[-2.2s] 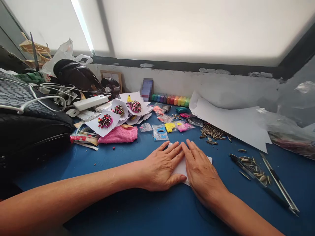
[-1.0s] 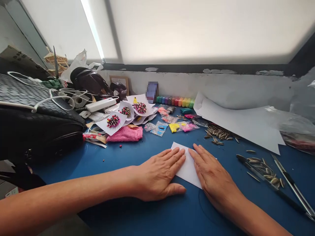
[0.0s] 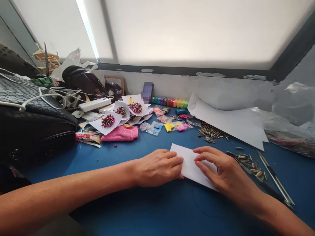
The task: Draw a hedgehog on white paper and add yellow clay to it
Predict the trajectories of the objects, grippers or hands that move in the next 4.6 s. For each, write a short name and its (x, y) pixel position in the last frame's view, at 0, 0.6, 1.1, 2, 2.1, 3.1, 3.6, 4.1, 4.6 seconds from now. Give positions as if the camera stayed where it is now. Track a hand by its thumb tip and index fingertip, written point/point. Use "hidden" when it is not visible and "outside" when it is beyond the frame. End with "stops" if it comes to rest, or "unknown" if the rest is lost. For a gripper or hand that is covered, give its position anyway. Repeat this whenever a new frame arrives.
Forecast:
folded white paper: (192, 165) (188, 144) (183, 173) (183, 167) (185, 165) (178, 185) (173, 195) (189, 169) (179, 127)
left hand: (184, 177)/(177, 171) (181, 130)/(178, 134) (184, 135)/(184, 140) (177, 136)/(169, 140) (177, 136)/(168, 140) (180, 160)/(179, 165) (189, 167)/(180, 174) (174, 150)/(171, 155) (170, 133)/(170, 140)
right hand: (197, 160)/(194, 164) (209, 143)/(207, 153) (192, 167)/(189, 173) (194, 160)/(201, 172) (196, 158)/(198, 165) (192, 160)/(195, 167) (187, 165)/(190, 175) (202, 145)/(207, 157) (227, 142)/(228, 148)

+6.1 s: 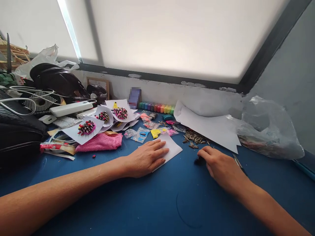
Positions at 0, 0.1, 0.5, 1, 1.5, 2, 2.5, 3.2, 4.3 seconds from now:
folded white paper: (162, 151) (162, 151) (162, 151) (162, 151) (162, 151) (159, 158) (158, 153) (158, 152) (159, 157)
black pen: (201, 161) (203, 158) (202, 152) stops
silver craft knife: (240, 165) (240, 165) (240, 165) (248, 179) (235, 166) (165, 159) (172, 162) (160, 160) (173, 152)
left hand: (166, 160)/(169, 152) (166, 160)/(169, 152) (166, 161)/(169, 153) (165, 161)/(168, 151) (166, 171)/(167, 152) (164, 169)/(168, 149) (162, 162)/(169, 150) (163, 164)/(169, 150) (167, 166)/(172, 145)
right hand: (210, 158)/(199, 158) (212, 156)/(200, 154) (226, 166)/(231, 162) (238, 167)/(240, 161) (235, 152)/(247, 161) (191, 164)/(191, 170) (193, 165)/(190, 170) (191, 165)/(187, 170) (192, 159)/(189, 159)

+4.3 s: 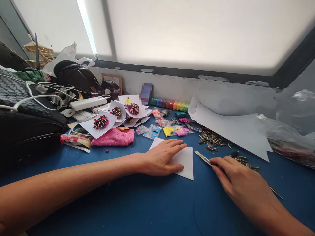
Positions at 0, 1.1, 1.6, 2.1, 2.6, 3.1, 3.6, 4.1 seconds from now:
left hand: (182, 170)/(187, 147) (184, 170)/(189, 147) (184, 171)/(189, 145) (185, 172)/(188, 153) (185, 171)/(188, 152) (184, 171)/(189, 153) (183, 171)/(188, 154) (184, 170)/(186, 157)

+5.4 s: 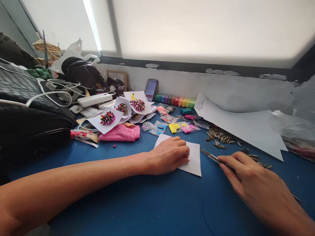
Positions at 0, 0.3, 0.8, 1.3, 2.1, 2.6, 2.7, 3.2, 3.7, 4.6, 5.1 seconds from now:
folded white paper: (179, 155) (179, 155) (179, 155) (179, 155) (178, 152) (178, 148) stops
silver craft knife: (222, 163) (222, 163) (221, 164) (219, 170) (217, 172) (220, 173) (221, 174) (218, 174) (217, 174) (214, 173) (211, 173)
left hand: (188, 160)/(183, 161) (188, 160)/(183, 161) (187, 160)/(183, 161) (189, 157)/(184, 160) (185, 162)/(193, 151) (189, 159)/(195, 151) (189, 162)/(196, 156) (188, 166)/(198, 160) (182, 156)/(195, 161) (180, 155)/(196, 162) (183, 156)/(196, 162)
right hand: (221, 162)/(217, 160) (220, 161)/(216, 161) (220, 163)/(215, 161) (215, 167)/(210, 167) (216, 174)/(209, 170) (222, 176)/(211, 167) (224, 177)/(214, 168) (225, 179)/(210, 167) (227, 181)/(210, 169) (222, 179)/(205, 166) (216, 179)/(201, 167)

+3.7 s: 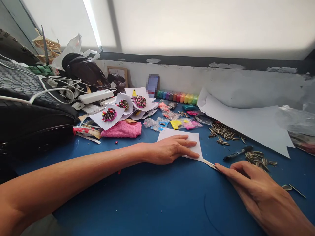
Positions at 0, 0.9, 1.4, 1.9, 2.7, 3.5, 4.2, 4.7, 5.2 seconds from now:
folded white paper: (180, 144) (180, 143) (181, 144) (181, 144) (183, 145) (187, 146) stops
silver craft knife: (220, 170) (217, 170) (214, 169) (210, 170) (211, 170) (214, 169) (213, 169) (207, 169) (203, 169)
left hand: (184, 152)/(198, 157) (182, 151)/(198, 159) (185, 152)/(198, 158) (185, 152)/(199, 159) (178, 151)/(189, 150) (181, 151)/(192, 151) (181, 155)/(192, 156) (177, 151)/(192, 156) (177, 152)/(192, 156)
right hand: (230, 178)/(213, 165) (225, 176)/(208, 163) (220, 175)/(204, 164) (215, 173)/(200, 162) (216, 173)/(206, 164) (222, 174)/(211, 166) (218, 174)/(206, 164) (212, 173)/(200, 164) (209, 174)/(198, 165)

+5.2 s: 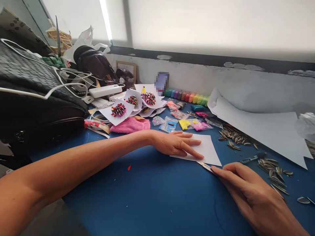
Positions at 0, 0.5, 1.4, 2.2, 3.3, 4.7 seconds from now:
silver craft knife: (215, 173) (211, 170) (200, 167) (194, 167) (215, 174) (260, 167)
left hand: (187, 153)/(201, 159) (183, 151)/(201, 159) (181, 150)/(201, 158) (180, 150)/(201, 157) (181, 152)/(201, 153) (183, 142)/(181, 138)
right hand: (222, 179)/(209, 169) (214, 174)/(201, 165) (205, 169)/(195, 166) (195, 170)/(187, 165) (220, 178)/(213, 172) (246, 170)/(241, 170)

